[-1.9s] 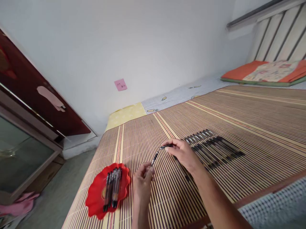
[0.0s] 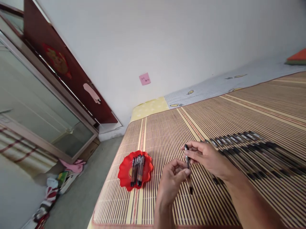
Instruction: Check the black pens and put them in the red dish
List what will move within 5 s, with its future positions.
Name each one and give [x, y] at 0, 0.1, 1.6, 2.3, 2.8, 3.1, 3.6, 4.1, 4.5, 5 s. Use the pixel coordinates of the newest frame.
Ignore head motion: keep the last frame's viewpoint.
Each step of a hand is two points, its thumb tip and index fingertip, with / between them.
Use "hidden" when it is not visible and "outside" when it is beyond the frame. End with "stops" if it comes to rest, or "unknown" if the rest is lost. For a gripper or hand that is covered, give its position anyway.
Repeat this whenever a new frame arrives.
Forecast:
black gel pen: [209, 168] [209, 168] [209, 168] [209, 168] [209, 168] [209, 166] [202, 165] [189, 162] [175, 162] [182, 160]
right hand: [181, 152]/[183, 152] [181, 153]/[183, 153] [196, 140]/[193, 141] [240, 122]/[233, 123] [279, 118]/[268, 120] [278, 118]/[269, 121] [278, 119]/[268, 121] [269, 120]/[260, 122] [250, 121]/[242, 124] [183, 143]/[182, 147]

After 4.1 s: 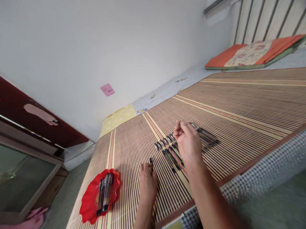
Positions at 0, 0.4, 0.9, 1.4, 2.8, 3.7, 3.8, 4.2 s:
black gel pen: [152, 167] [140, 171] [135, 171] [134, 172] [136, 172] [138, 173] [138, 172] [135, 170]
black pen refill with tip: hidden hidden hidden [144, 155] [148, 146] [151, 145] [150, 145] [139, 154]
left hand: [150, 173]/[153, 169] [142, 174]/[140, 173] [140, 171]/[140, 169] [135, 171]/[139, 167] [139, 174]/[140, 170] [140, 175]/[141, 171] [140, 175]/[141, 171] [139, 172]/[144, 170]
right hand: [180, 121]/[179, 123] [172, 125]/[170, 126] [136, 154]/[138, 157] [146, 141]/[149, 142] [154, 134]/[153, 133] [156, 133]/[155, 131] [155, 133]/[154, 132] [141, 145]/[138, 143]

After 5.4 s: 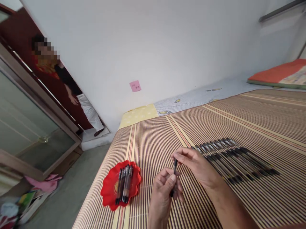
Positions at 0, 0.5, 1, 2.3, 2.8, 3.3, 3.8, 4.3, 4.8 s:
black gel pen: [174, 178] [176, 174] [180, 176] [178, 175] [171, 175] [166, 176] [158, 171] [160, 172] [163, 172]
clear and black pen cap: hidden hidden hidden hidden hidden [186, 152] [181, 158] [177, 163] [177, 148]
left hand: [176, 173]/[179, 175] [179, 173]/[177, 176] [184, 175]/[179, 177] [181, 172]/[187, 177] [179, 175]/[171, 184] [173, 174]/[173, 181] [159, 165]/[162, 164] [161, 167]/[163, 167] [166, 169]/[166, 169]
right hand: [173, 153]/[173, 159] [176, 153]/[177, 157] [176, 155]/[178, 159] [175, 154]/[177, 161] [168, 154]/[169, 161] [163, 154]/[164, 159] [183, 159]/[180, 160] [181, 165]/[177, 165] [175, 149]/[176, 146]

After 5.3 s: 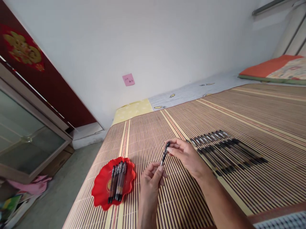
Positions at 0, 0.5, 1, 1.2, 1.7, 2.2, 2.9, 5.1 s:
black gel pen: [161, 165] [162, 167] [163, 167] [164, 166] [165, 168] [144, 166] [115, 182] hidden
clear and black pen cap: [166, 150] [164, 154] [165, 154] [165, 152] [165, 152] [145, 150] hidden hidden
left hand: [164, 165]/[164, 166] [164, 168]/[162, 168] [166, 167]/[164, 168] [166, 165]/[165, 166] [166, 164]/[169, 166] [144, 172]/[143, 172] [114, 184]/[115, 185] [195, 172]/[193, 160]
right hand: [166, 148]/[165, 143] [163, 154]/[164, 155] [163, 154]/[166, 155] [162, 153]/[165, 155] [163, 149]/[160, 150] [166, 145]/[163, 144] [169, 145]/[168, 145] [150, 170]/[150, 173]

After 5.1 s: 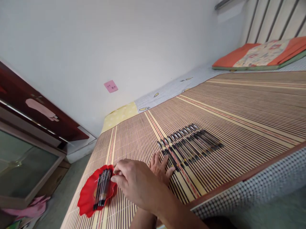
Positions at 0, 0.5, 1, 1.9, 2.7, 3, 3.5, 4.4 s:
black gel pen: [169, 163] [162, 165] [155, 168] [142, 173] [137, 170] [133, 171] [134, 172] [137, 172]
black pen refill with tip: hidden hidden hidden hidden [144, 157] [144, 156] [142, 155] [146, 145]
left hand: [171, 167]/[169, 156] [169, 171]/[169, 163] unknown
right hand: [112, 178]/[115, 179] [110, 181]/[114, 181] [131, 161]/[129, 167] [150, 162]/[150, 167] [142, 146]/[146, 148] [143, 143]/[146, 145] [143, 142]/[145, 144] [149, 135]/[151, 135]

